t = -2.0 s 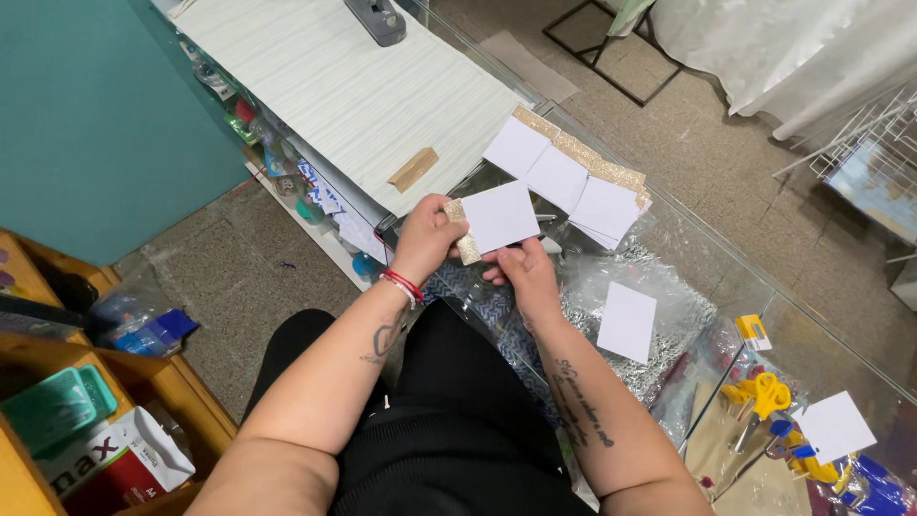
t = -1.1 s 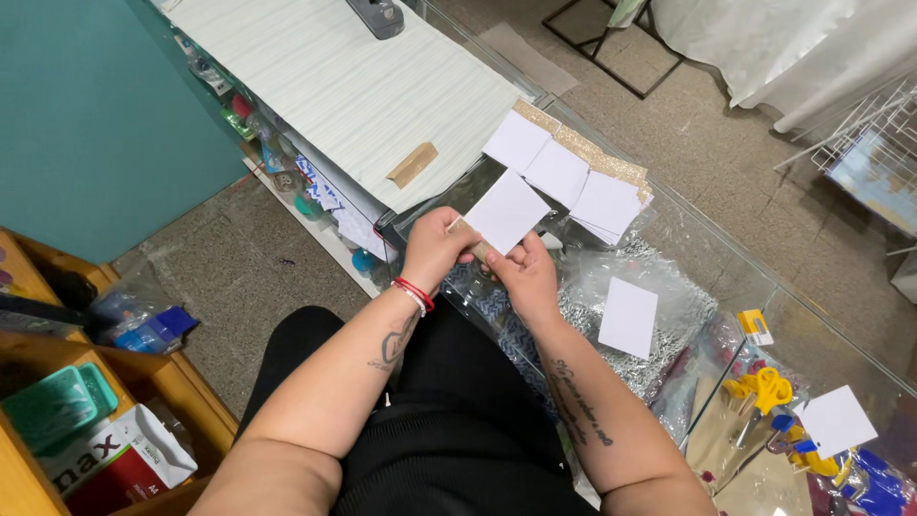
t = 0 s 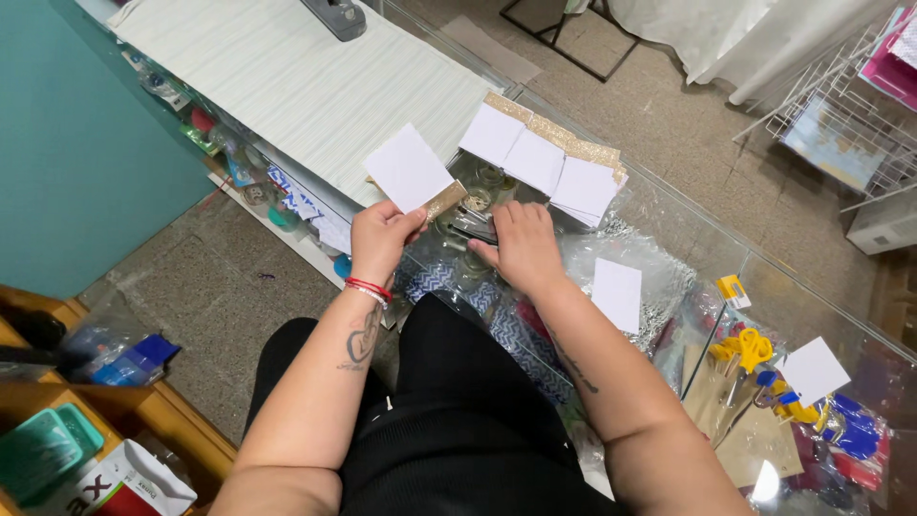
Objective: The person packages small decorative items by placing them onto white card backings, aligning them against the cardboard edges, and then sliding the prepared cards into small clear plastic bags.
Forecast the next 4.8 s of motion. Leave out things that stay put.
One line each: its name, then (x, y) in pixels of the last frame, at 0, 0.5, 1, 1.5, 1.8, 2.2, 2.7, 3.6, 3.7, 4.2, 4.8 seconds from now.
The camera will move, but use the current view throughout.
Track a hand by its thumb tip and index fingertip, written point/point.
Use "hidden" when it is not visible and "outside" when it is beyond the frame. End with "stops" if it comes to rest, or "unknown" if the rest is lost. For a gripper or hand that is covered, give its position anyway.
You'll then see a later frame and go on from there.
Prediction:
white paper pad with gold glitter header: (413, 172) (428, 176) (448, 180) (397, 170) (410, 173) (469, 219) (574, 182) (591, 177) stops
white paper pad: (616, 295) (616, 295) (616, 295) (616, 295) (616, 295) (616, 295) (616, 295) (619, 294) (619, 295) (577, 296) (458, 233)
black and silver stapler: (476, 229) (471, 237) (483, 236) (470, 236) (470, 237) (512, 232) stops
left hand: (422, 213)/(419, 211) (438, 215)/(433, 210) (459, 222)/(455, 217) (413, 207)/(406, 193) (422, 211)/(414, 193) (426, 225)/(440, 218) (438, 227)/(448, 192) (483, 280)/(492, 268) (483, 277)/(492, 264) (490, 280)/(500, 261) (446, 240)/(446, 229)
right hand: (469, 246)/(495, 216) (460, 253)/(476, 229) (475, 241)/(488, 243) (464, 256)/(490, 231) (468, 259)/(492, 229) (470, 246)/(503, 194) (591, 202)/(585, 193) (617, 305)/(624, 261) (617, 305)/(627, 261) (588, 282)/(588, 273) (474, 244)/(469, 220)

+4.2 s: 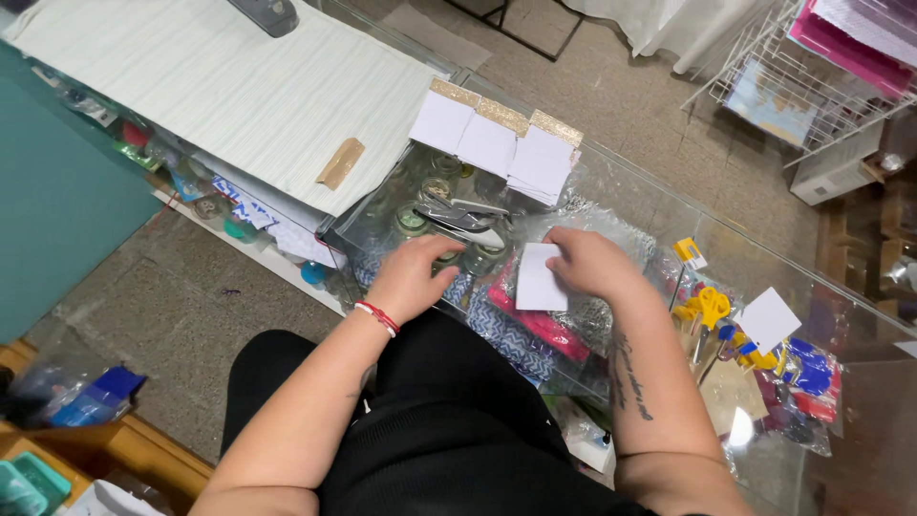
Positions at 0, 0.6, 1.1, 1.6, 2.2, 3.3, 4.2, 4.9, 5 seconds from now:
white paper pad: (542, 277) (416, 226) (419, 222) (423, 222) (417, 234) (420, 241) (419, 250) (428, 204) (431, 206)
folded gold glitter cardboard strip: (341, 163) (341, 163) (341, 163) (341, 163) (346, 163) (402, 208) (393, 226) stops
left hand: (453, 271)/(462, 250) (404, 235)/(403, 223) (401, 230)/(400, 217) (404, 230)/(406, 225) (342, 177)/(337, 162) (392, 213)/(395, 197) (395, 223)/(395, 219) (394, 216)/(389, 207) (395, 223)/(390, 213)
right hand: (551, 261)/(550, 252) (434, 236)/(426, 212) (438, 226)/(436, 224) (439, 220)/(434, 219) (435, 230)/(442, 199) (439, 224)/(435, 201) (432, 229)/(423, 209) (431, 221)/(434, 223) (432, 216)/(438, 225)

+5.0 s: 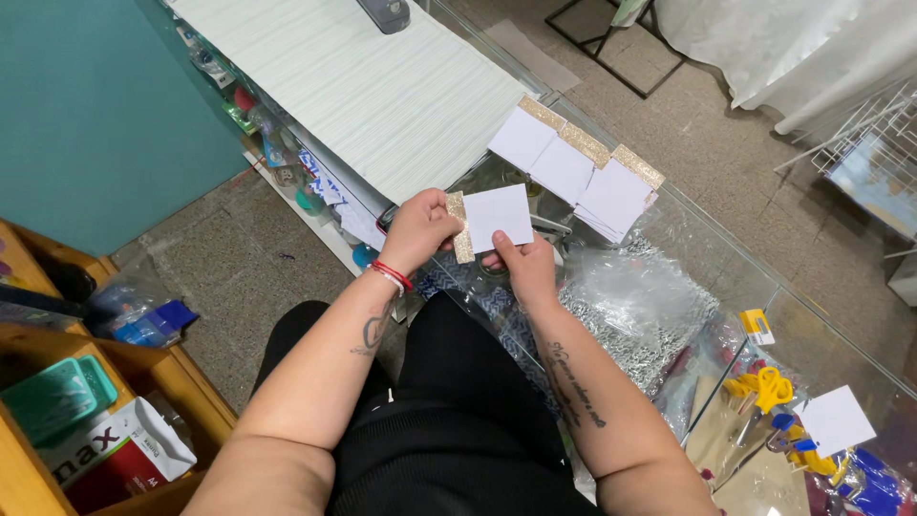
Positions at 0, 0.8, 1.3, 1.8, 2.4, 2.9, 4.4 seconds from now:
white paper pad: (497, 218) (476, 195) (440, 162) (471, 161) (443, 149) (458, 167) (558, 160)
folded gold glitter cardboard strip: (460, 228) (465, 233) (451, 201) (490, 201) (460, 190) (434, 197) (577, 133)
black and silver stapler: (542, 235) (542, 235) (506, 225) (498, 230) (487, 232) (497, 231) (517, 241)
left hand: (459, 226)/(455, 216) (448, 224)/(447, 220) (431, 202)/(432, 199) (466, 202)/(465, 198) (442, 188)/(440, 186) (440, 201)/(427, 183) (485, 255)/(496, 226)
right hand: (496, 228)/(499, 237) (515, 226)/(525, 206) (498, 244)/(531, 219) (493, 245)/(506, 234) (481, 246)/(499, 228) (491, 252)/(521, 226) (573, 171)/(603, 144)

